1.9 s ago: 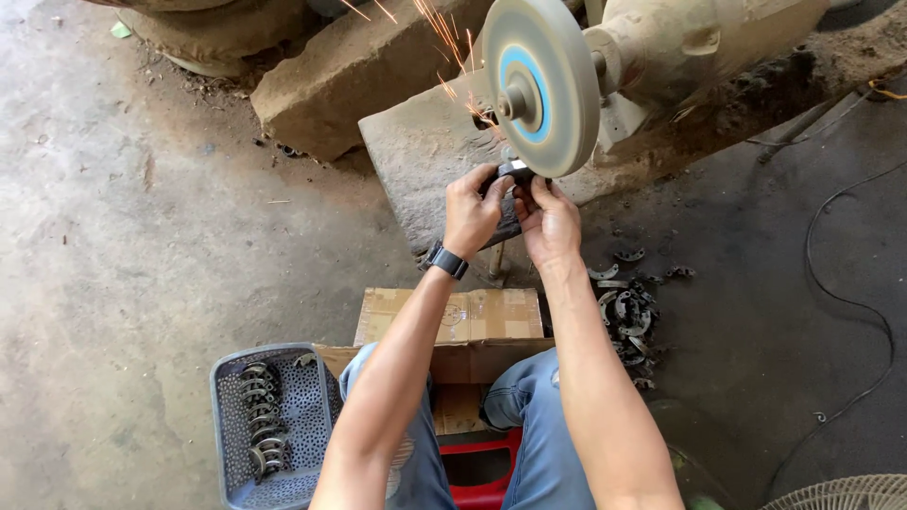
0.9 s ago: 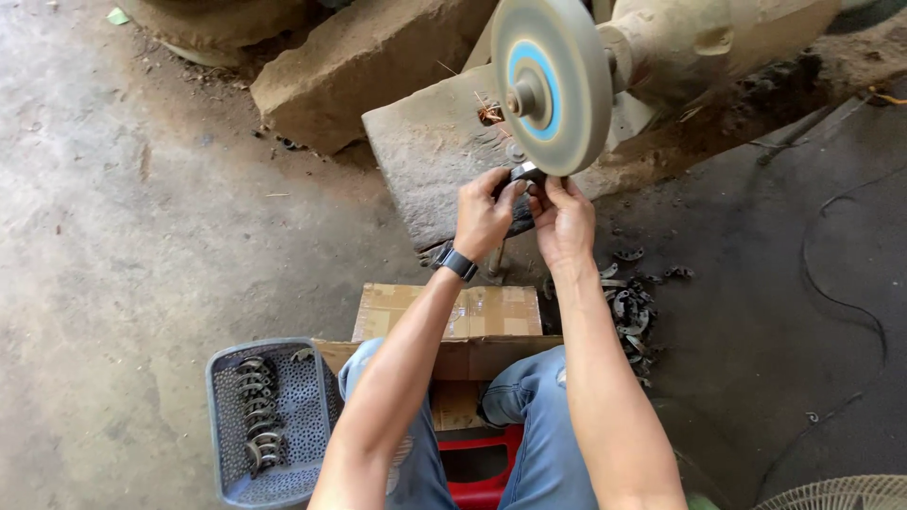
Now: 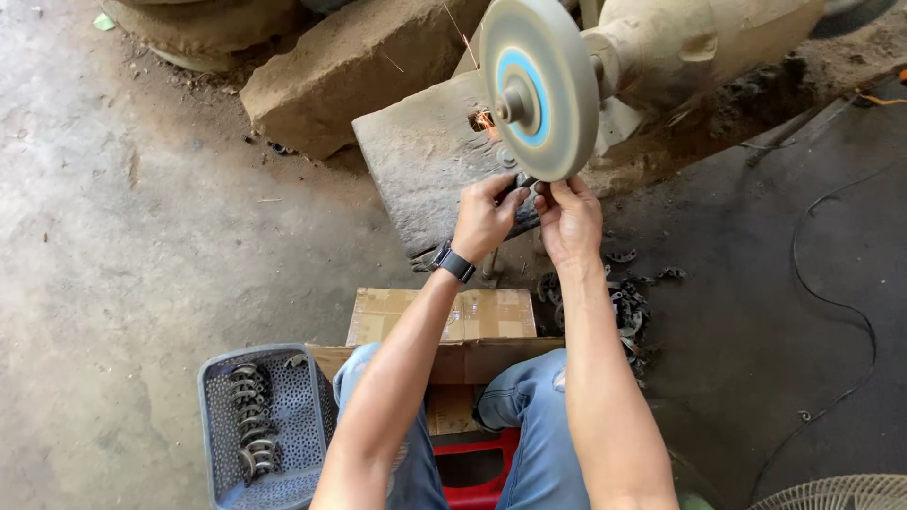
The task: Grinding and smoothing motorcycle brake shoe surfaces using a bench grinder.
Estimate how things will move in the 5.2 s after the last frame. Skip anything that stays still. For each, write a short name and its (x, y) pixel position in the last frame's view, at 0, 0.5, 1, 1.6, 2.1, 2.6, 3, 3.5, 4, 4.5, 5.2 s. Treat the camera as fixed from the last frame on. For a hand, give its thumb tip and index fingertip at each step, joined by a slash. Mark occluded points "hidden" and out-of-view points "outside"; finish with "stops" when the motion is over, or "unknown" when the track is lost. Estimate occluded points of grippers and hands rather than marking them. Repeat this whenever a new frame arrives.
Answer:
curved metal brake shoe: (527, 180) (529, 173) (524, 170) (513, 174) (522, 170) (522, 171) (504, 173) (512, 169) (511, 170) (499, 171) (498, 165)
left hand: (523, 190)/(516, 182) (527, 181)/(521, 171) (522, 179)/(515, 169) (499, 196)/(494, 184) (506, 194)/(503, 190) (509, 189)/(508, 175) (482, 192)/(480, 176) (495, 192)/(492, 178) (499, 186)/(497, 172) (478, 190)/(476, 173) (480, 189)/(476, 174)
right hand: (556, 173)/(552, 163) (561, 171)/(555, 160) (555, 170)/(551, 159) (532, 177)/(527, 167) (537, 170)/(532, 163) (541, 169)/(537, 160) (520, 177)/(513, 166) (527, 173)/(522, 167) (534, 173)/(529, 164) (515, 178)/(507, 170) (513, 173)/(506, 166)

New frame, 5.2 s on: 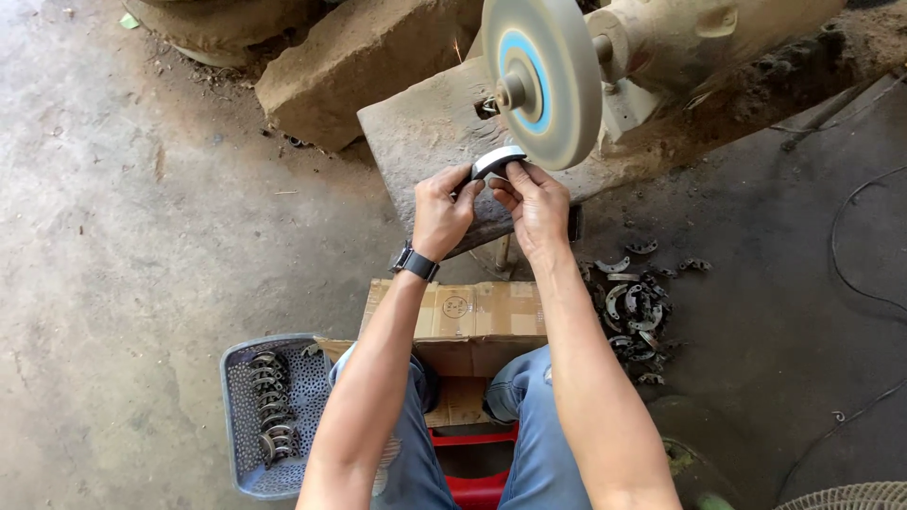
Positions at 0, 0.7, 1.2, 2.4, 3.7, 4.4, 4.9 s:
curved metal brake shoe: (497, 159) (505, 165) (504, 161) (498, 162) (541, 176) (537, 172) (558, 166)
left hand: (479, 184)/(474, 169) (490, 187)/(486, 178) (486, 185)/(485, 173) (490, 178)/(485, 162) (539, 189)/(537, 196) (533, 191)/(528, 190) (553, 182)/(552, 178)
right hand: (513, 166)/(507, 159) (527, 170)/(519, 163) (523, 166)/(515, 161) (527, 166)/(521, 158) (576, 165)/(571, 154) (567, 164)/(560, 157) (591, 156)/(586, 150)

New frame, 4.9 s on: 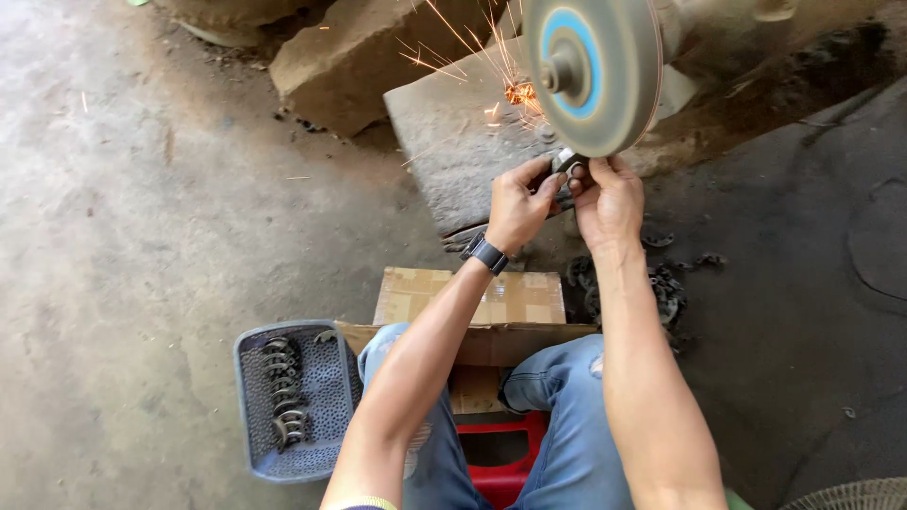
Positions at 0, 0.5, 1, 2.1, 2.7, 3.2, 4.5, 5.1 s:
curved metal brake shoe: (564, 160) (546, 162) (554, 165) (559, 169) (526, 158) (530, 164) (511, 163) (490, 169)
left hand: (559, 176)/(557, 173) (532, 181)/(525, 172) (550, 179)/(545, 181) (556, 179)/(553, 184) (506, 181)/(505, 174) (525, 171)/(520, 161) (495, 188)/(493, 181) (470, 189)/(470, 181)
right hand: (598, 150)/(592, 144) (571, 163)/(563, 154) (585, 158)/(579, 149) (591, 158)/(584, 147) (547, 161)/(538, 152) (557, 169)/(548, 163) (530, 167)/(524, 158) (508, 171)/(501, 164)

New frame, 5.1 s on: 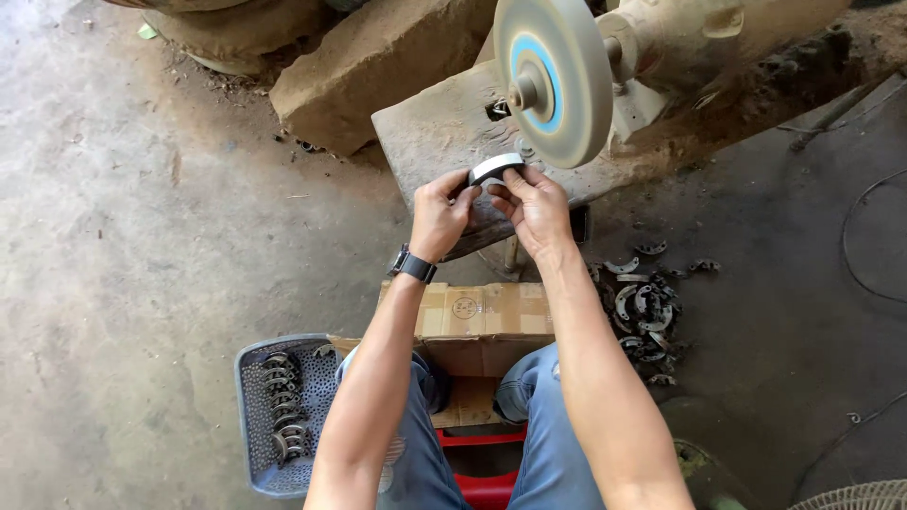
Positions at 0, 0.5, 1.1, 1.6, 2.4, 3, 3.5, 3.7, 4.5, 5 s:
curved metal brake shoe: (495, 167) (508, 158) (502, 164) (528, 175) (534, 168) (526, 165) (527, 163) (526, 162) (446, 189) (248, 316)
left hand: (476, 186)/(476, 179) (494, 185)/(491, 183) (488, 184)/(485, 182) (508, 183)/(505, 176) (526, 179)/(524, 193) (507, 184)/(501, 175) (517, 174)/(516, 156) (516, 173)/(517, 154) (433, 233)/(428, 205) (262, 351)/(256, 334)
right hand: (512, 170)/(505, 163) (524, 162)/(518, 156) (522, 165)/(517, 159) (543, 179)/(534, 175) (558, 169)/(551, 165) (542, 167)/(535, 161) (557, 169)/(548, 160) (555, 167)/(548, 158) (464, 177)/(454, 173) (275, 286)/(270, 278)

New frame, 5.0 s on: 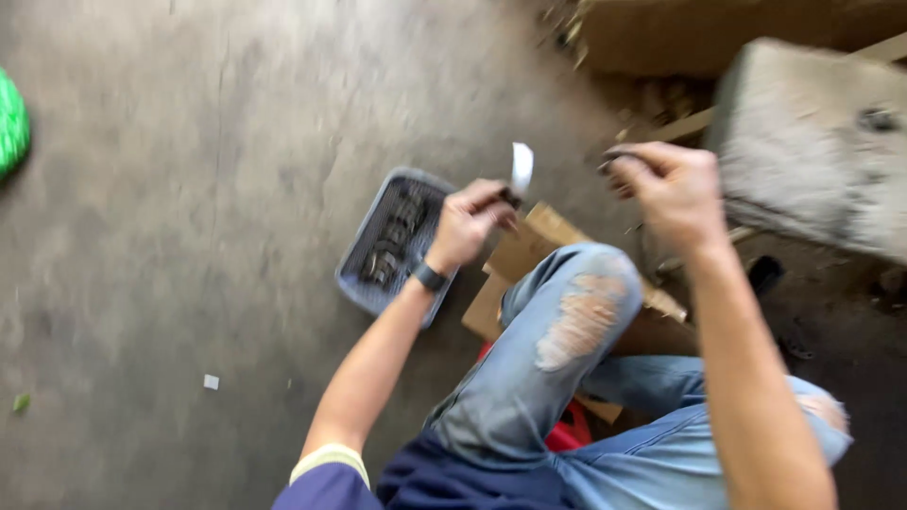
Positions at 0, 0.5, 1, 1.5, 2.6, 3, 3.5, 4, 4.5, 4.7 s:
curved metal brake shoe: (520, 170) (443, 242) (457, 247) hidden hidden hidden hidden hidden hidden hidden
left hand: (506, 207)/(512, 190) (453, 253)/(445, 247) (466, 258)/(459, 253) (507, 188)/(501, 177) (845, 416)/(846, 396) (837, 411)/(836, 390) (845, 423)/(849, 404) (845, 414)/(846, 393) (854, 425)/(854, 403) (854, 422)/(856, 402)
right hand: (617, 164)/(612, 153) (579, 160)/(573, 148) (589, 169)/(585, 157) (706, 227)/(707, 212) (695, 368)/(701, 374) (701, 361)/(711, 370) (707, 389)/(707, 395) (692, 376)/(689, 389) (724, 401)/(725, 410) (684, 398)/(693, 405)

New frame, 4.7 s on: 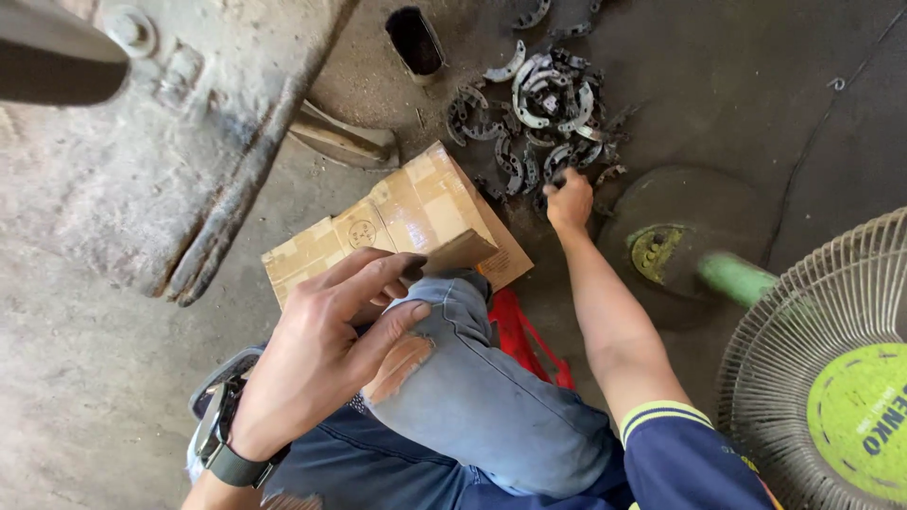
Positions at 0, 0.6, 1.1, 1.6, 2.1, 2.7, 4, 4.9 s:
curved metal brake shoe: (558, 180) (528, 129) (226, 287) (196, 168) (190, 125) (165, 120) (164, 113) (164, 122)
left hand: (419, 311)/(417, 264) (331, 357)/(326, 310) (223, 328)/(159, 276) (208, 215)/(176, 188) (168, 172)/(162, 148) (127, 151)/(121, 145) (145, 146)/(136, 140) (138, 156)/(129, 147)
right hand: (547, 186)/(560, 179) (549, 76)/(537, 73) (245, 310)/(210, 266) (224, 153)/(208, 133) (226, 105)/(221, 94) (218, 98)/(216, 84) (213, 89)/(202, 72) (224, 89)/(216, 78)

